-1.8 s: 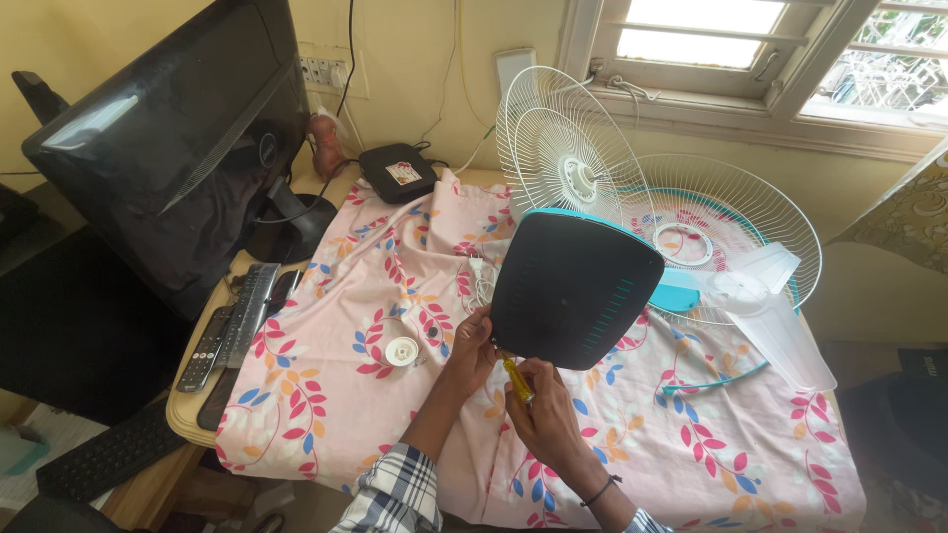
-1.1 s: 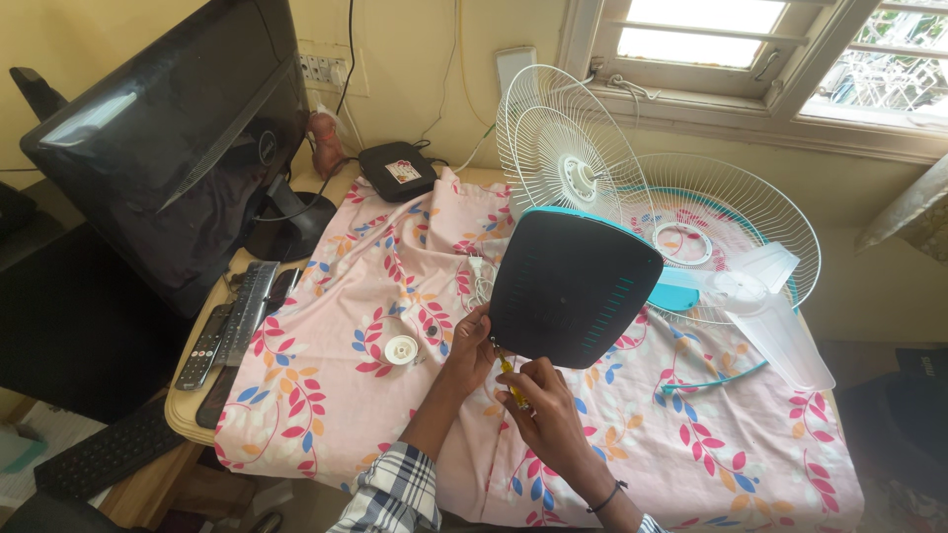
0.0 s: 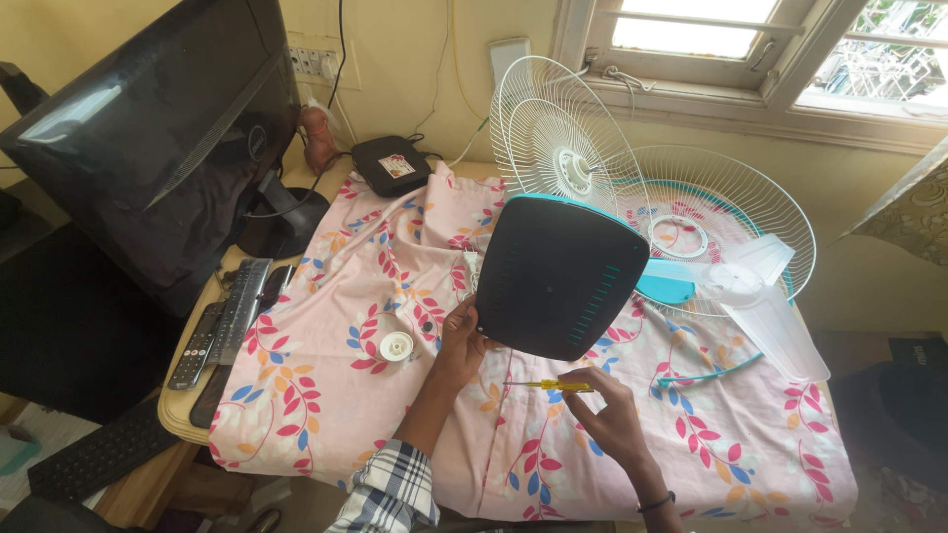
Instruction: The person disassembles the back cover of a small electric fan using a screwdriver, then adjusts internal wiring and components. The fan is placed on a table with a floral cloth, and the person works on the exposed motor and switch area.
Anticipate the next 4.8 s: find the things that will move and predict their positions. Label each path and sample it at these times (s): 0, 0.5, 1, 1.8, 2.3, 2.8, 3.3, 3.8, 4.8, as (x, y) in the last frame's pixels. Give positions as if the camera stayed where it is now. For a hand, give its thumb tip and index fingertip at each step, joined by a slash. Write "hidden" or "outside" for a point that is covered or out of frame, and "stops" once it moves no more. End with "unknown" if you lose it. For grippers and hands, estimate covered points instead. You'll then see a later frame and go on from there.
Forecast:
left hand: (471, 307)/(492, 293) (471, 307)/(490, 292) (471, 306)/(489, 292) (459, 303)/(481, 292) (492, 339)/(476, 327) (488, 335)/(480, 326) stops
right hand: (565, 396)/(563, 378) (565, 382)/(567, 368) (590, 349)/(604, 321) (552, 332)/(571, 315) stops

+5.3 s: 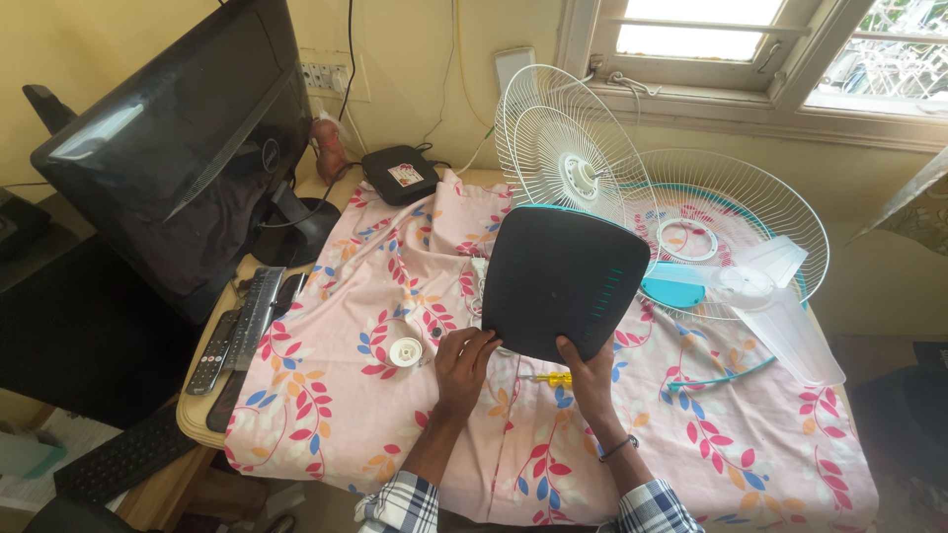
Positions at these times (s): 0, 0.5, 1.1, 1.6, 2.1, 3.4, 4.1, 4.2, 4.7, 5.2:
black fan base cover: (563, 283) (562, 284) (565, 292) (554, 310) stops
teal table fan with rear grille: (575, 207) (573, 206) (575, 218) (565, 249) stops
small black rubber foot: (488, 338) (490, 337) (487, 346) (511, 356) (523, 345) (556, 349) (558, 343) (559, 344) (553, 342) (549, 350)
left hand: (497, 341)/(488, 332) (488, 339)/(479, 334) (488, 347)/(480, 337) (515, 363)/(509, 351) (525, 354)/(521, 333) (556, 356)/(556, 343) (555, 350)/(559, 337) (556, 352)/(563, 339) (552, 353)/(552, 332) (547, 352)/(550, 342)
right hand: (561, 336)/(582, 318) (562, 337)/(584, 319) (566, 342)/(592, 318) (556, 356)/(582, 325) (586, 344)/(639, 321) (566, 355)/(564, 351) (566, 354)/(561, 348) (568, 355)/(563, 348) (571, 351)/(566, 345) (589, 348)/(584, 344)

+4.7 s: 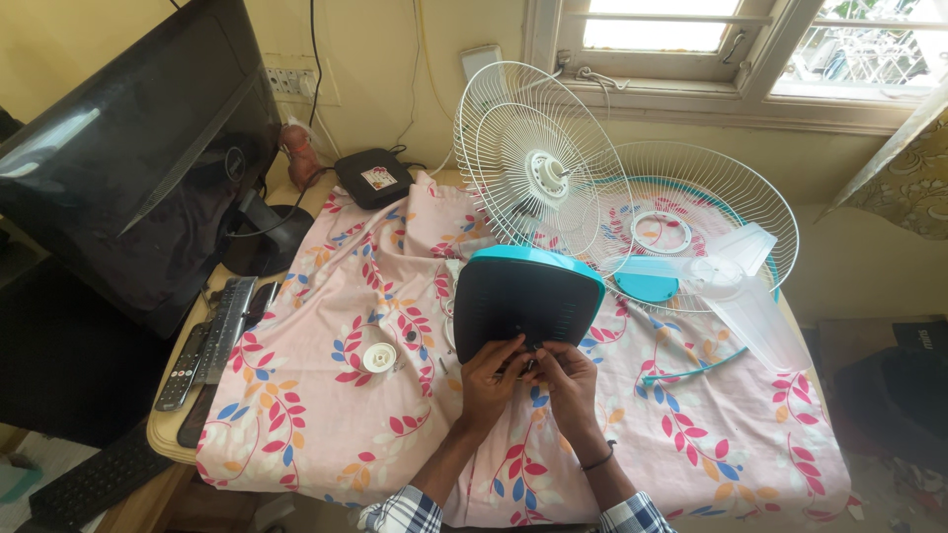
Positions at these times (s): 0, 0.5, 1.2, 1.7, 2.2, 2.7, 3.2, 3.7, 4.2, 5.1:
small black rubber foot: (523, 345) (520, 353) hidden hidden (486, 340) (524, 342) (488, 344) hidden hidden hidden
left hand: (523, 355)/(522, 335) (519, 355)/(521, 345) (547, 399)/(551, 386) (546, 400)/(547, 392) (483, 337)/(489, 334) (522, 346)/(525, 337) (485, 342)/(487, 337) (412, 308)/(409, 303) (412, 310)/(413, 303) (393, 306)/(397, 298)
right hand: (542, 353)/(538, 347) (560, 349)/(556, 345) (564, 349)/(561, 345) (558, 350)/(557, 345) (546, 352)/(543, 345) (538, 353)/(532, 352) (530, 359)/(523, 357) (524, 363)/(518, 360) stops

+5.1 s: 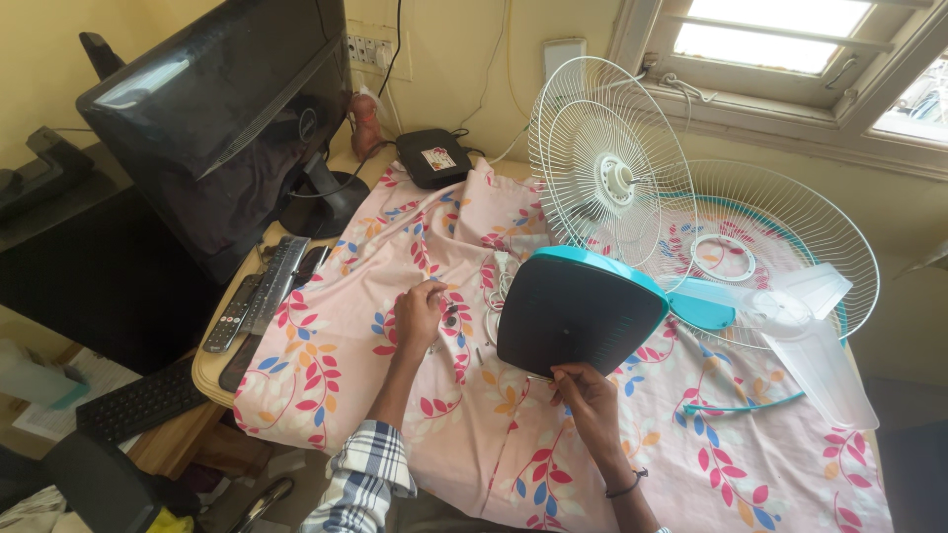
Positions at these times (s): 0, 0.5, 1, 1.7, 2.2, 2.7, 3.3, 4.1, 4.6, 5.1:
black fan base cover: (578, 317) (578, 317) (578, 317) (580, 322) (570, 320) (547, 317) (489, 295) (438, 304) (416, 290) (418, 276)
left hand: (438, 292)/(443, 285) (458, 311)/(453, 309) (445, 308)/(442, 307) (525, 331)/(507, 302) (530, 326)/(521, 309) (500, 325)/(494, 319) (443, 310)/(452, 303) (389, 326)/(396, 311) (395, 308)/(362, 291) (409, 298)/(376, 278)
right hand: (561, 375)/(554, 371) (560, 375)/(554, 372) (561, 376)/(555, 371) (603, 367)/(591, 382) (603, 369)/(609, 370) (608, 365)/(612, 354) (574, 373)/(576, 362) (542, 388)/(538, 370) (532, 393)/(528, 377) (532, 394)/(526, 380)

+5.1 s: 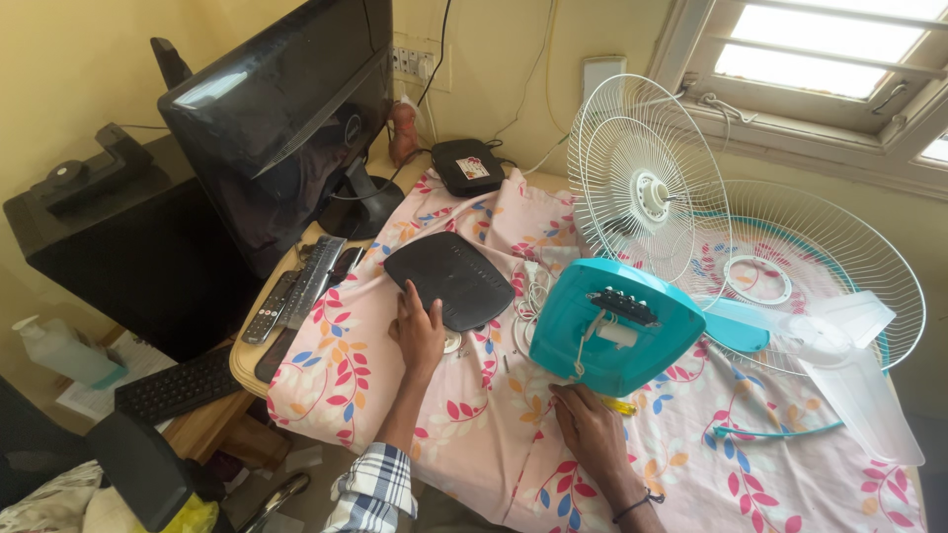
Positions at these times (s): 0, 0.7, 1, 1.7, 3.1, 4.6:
yellow-handled screwdriver: (616, 404) (616, 404) (616, 404) (635, 402) (641, 386) (596, 344)
left hand: (438, 300)/(407, 279) (464, 322)/(464, 316) (521, 343)/(521, 327) (580, 311)/(572, 294) (557, 303)/(533, 269) (596, 316)/(567, 261)
right hand: (558, 403)/(553, 388) (592, 389)/(593, 380) (605, 388)/(606, 379) (614, 405)/(613, 393) (611, 393)/(623, 382) (585, 349)/(594, 344)

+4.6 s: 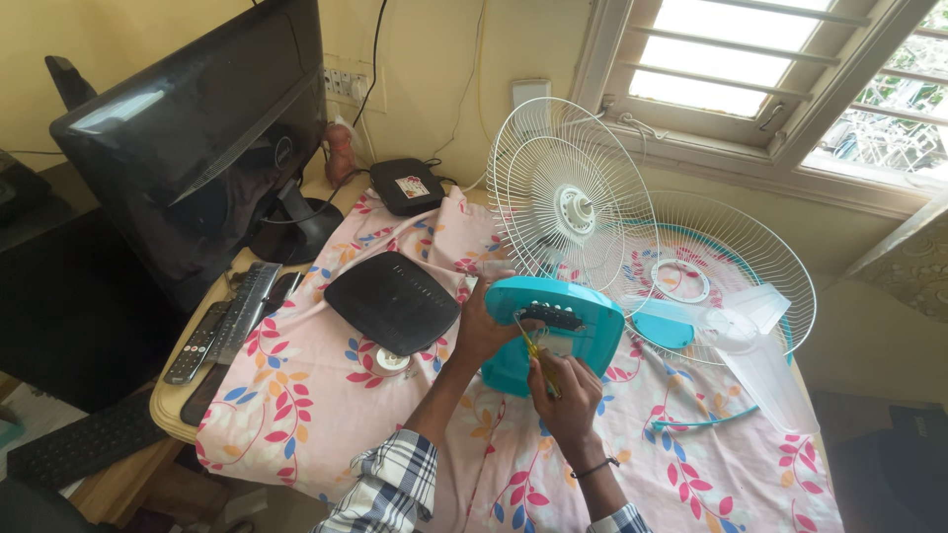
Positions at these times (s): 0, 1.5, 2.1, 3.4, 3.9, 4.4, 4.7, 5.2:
right hand: (533, 359)/(541, 352) (525, 375)/(533, 356) (527, 371)/(531, 352) (535, 382)/(523, 339) (528, 358)/(540, 350) (532, 381)/(525, 344) (520, 375)/(519, 348) (525, 356)/(536, 356)

